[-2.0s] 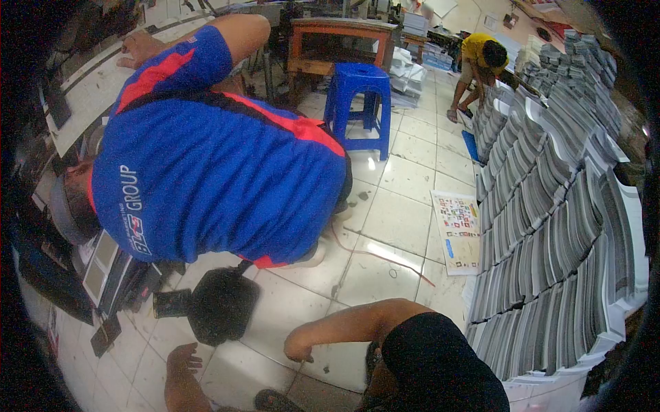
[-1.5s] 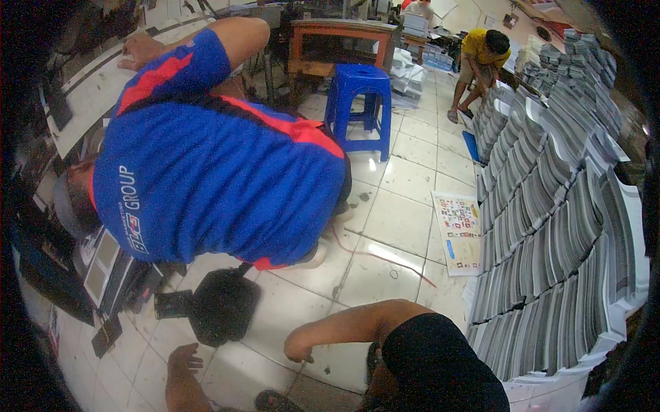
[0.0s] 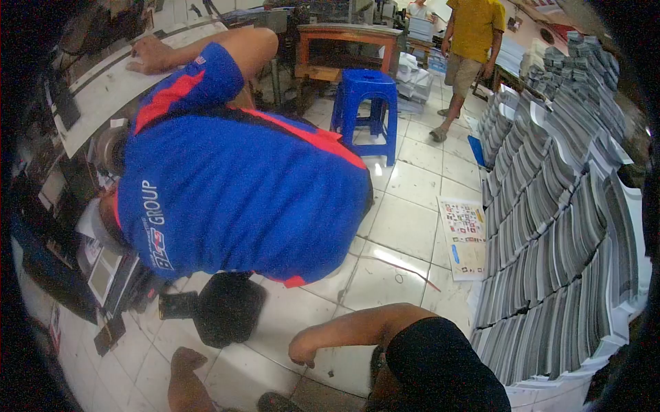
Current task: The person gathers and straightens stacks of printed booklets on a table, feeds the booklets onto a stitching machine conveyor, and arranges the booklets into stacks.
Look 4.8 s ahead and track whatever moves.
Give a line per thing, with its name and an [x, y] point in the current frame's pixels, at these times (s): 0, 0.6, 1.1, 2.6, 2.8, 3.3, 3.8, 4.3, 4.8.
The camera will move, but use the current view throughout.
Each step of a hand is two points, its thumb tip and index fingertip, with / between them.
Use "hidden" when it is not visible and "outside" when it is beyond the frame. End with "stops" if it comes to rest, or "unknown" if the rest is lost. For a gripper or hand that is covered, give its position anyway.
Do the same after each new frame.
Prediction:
left hand: [203, 363]/[198, 361] [192, 350]/[192, 346] [199, 355]/[194, 349] [195, 353]/[194, 348] [194, 352]/[194, 349] [197, 354]/[193, 348] [205, 358]/[197, 347] [203, 361]/[198, 349] [199, 357]/[195, 347]

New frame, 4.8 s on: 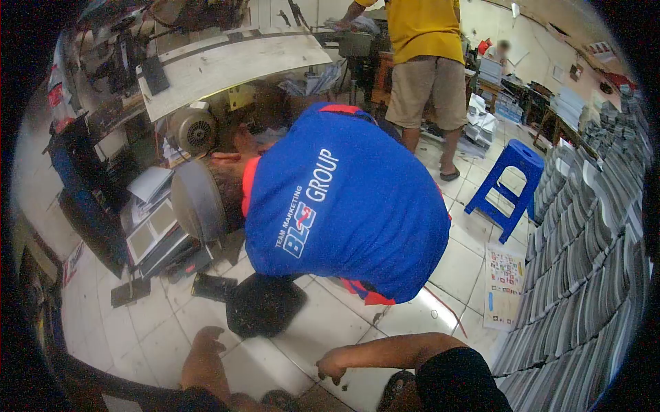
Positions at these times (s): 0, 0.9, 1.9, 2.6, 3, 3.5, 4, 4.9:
left hand: [221, 340]/[219, 330] [221, 330]/[219, 332] [222, 346]/[222, 328] [213, 318]/[205, 321] [219, 315]/[210, 318] [219, 314]/[220, 314] [217, 300]/[218, 316] [211, 299]/[217, 316]
right hand: [341, 383]/[324, 379] [340, 383]/[325, 377] [340, 383]/[321, 374] [329, 388]/[319, 378] [325, 383]/[318, 374] [329, 380]/[324, 373] [327, 376]/[322, 368] [323, 371]/[319, 363]

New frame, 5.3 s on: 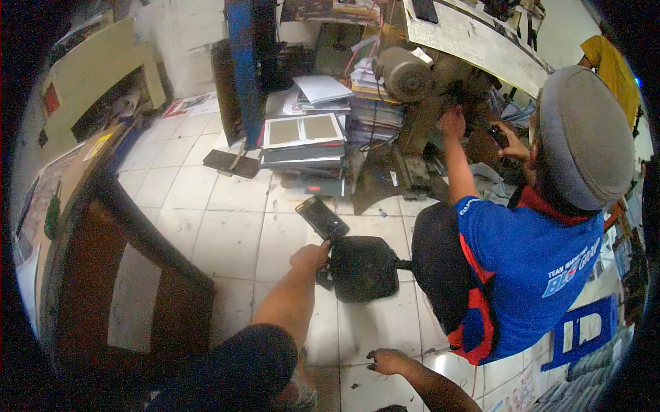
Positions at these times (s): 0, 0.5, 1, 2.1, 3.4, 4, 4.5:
left hand: [328, 242]/[318, 257] [329, 247]/[316, 255] [331, 248]/[315, 256] [325, 258]/[318, 256] [321, 256]/[312, 256] [310, 257]/[301, 253] [311, 255]/[301, 255]
right hand: [368, 368]/[368, 358] [369, 369]/[370, 357] [368, 368]/[370, 357] [369, 366]/[370, 356] [370, 359]/[368, 343] [355, 356]/[354, 347] [364, 354]/[364, 342]

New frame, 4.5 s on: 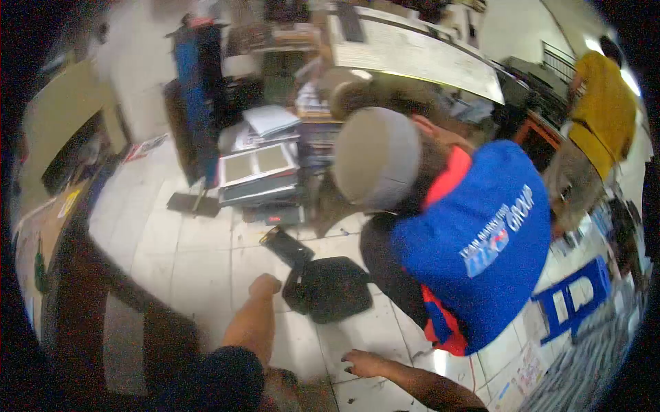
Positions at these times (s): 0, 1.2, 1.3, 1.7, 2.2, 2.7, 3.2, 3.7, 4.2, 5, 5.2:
left hand: [278, 284]/[270, 285] [279, 279]/[274, 282] [275, 274]/[274, 278] [286, 285]/[275, 283] [285, 283]/[277, 277] [280, 288]/[276, 280] [276, 280]/[270, 274] [260, 273]/[255, 269] [247, 268]/[242, 266] [238, 267]/[235, 267] [240, 269]/[237, 269]
right hand: [347, 370]/[345, 359] outside outside outside outside outside outside/[274, 406] [254, 406]/[240, 396] [234, 401]/[219, 391] [224, 405]/[207, 394] [229, 408]/[211, 398]

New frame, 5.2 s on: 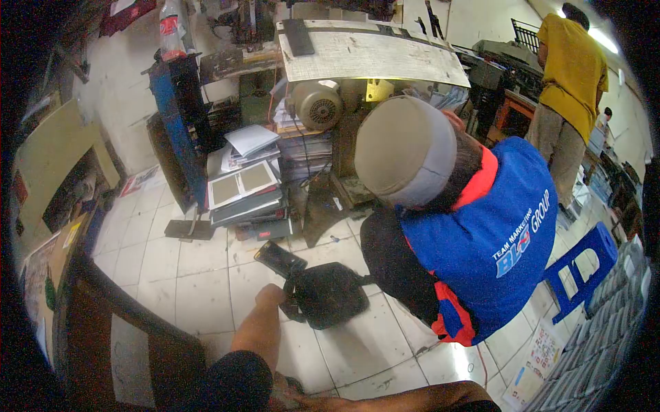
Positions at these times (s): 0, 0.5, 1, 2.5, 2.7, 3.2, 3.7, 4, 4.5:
left hand: [281, 295]/[277, 295] [291, 300]/[283, 298] [311, 308]/[300, 306] [310, 304]/[302, 301] [305, 298]/[299, 296] [266, 302]/[263, 304] [288, 304]/[265, 304] [294, 299]/[270, 299] [286, 304]/[268, 304]
right hand: outside outside outside outside outside [330, 362]/[312, 340] [312, 318]/[307, 301] [328, 283]/[333, 265] [481, 307]/[528, 271]

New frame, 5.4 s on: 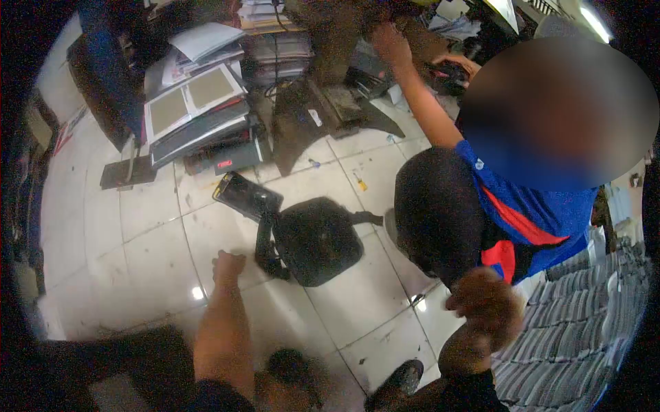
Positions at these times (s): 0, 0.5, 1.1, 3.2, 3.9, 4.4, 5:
left hand: [242, 259]/[225, 256] [237, 264]/[223, 259] outside/[305, 377] unknown
right hand: [455, 343]/[472, 313] [413, 343]/[407, 310] [471, 347]/[464, 329] [549, 368]/[541, 365] unknown

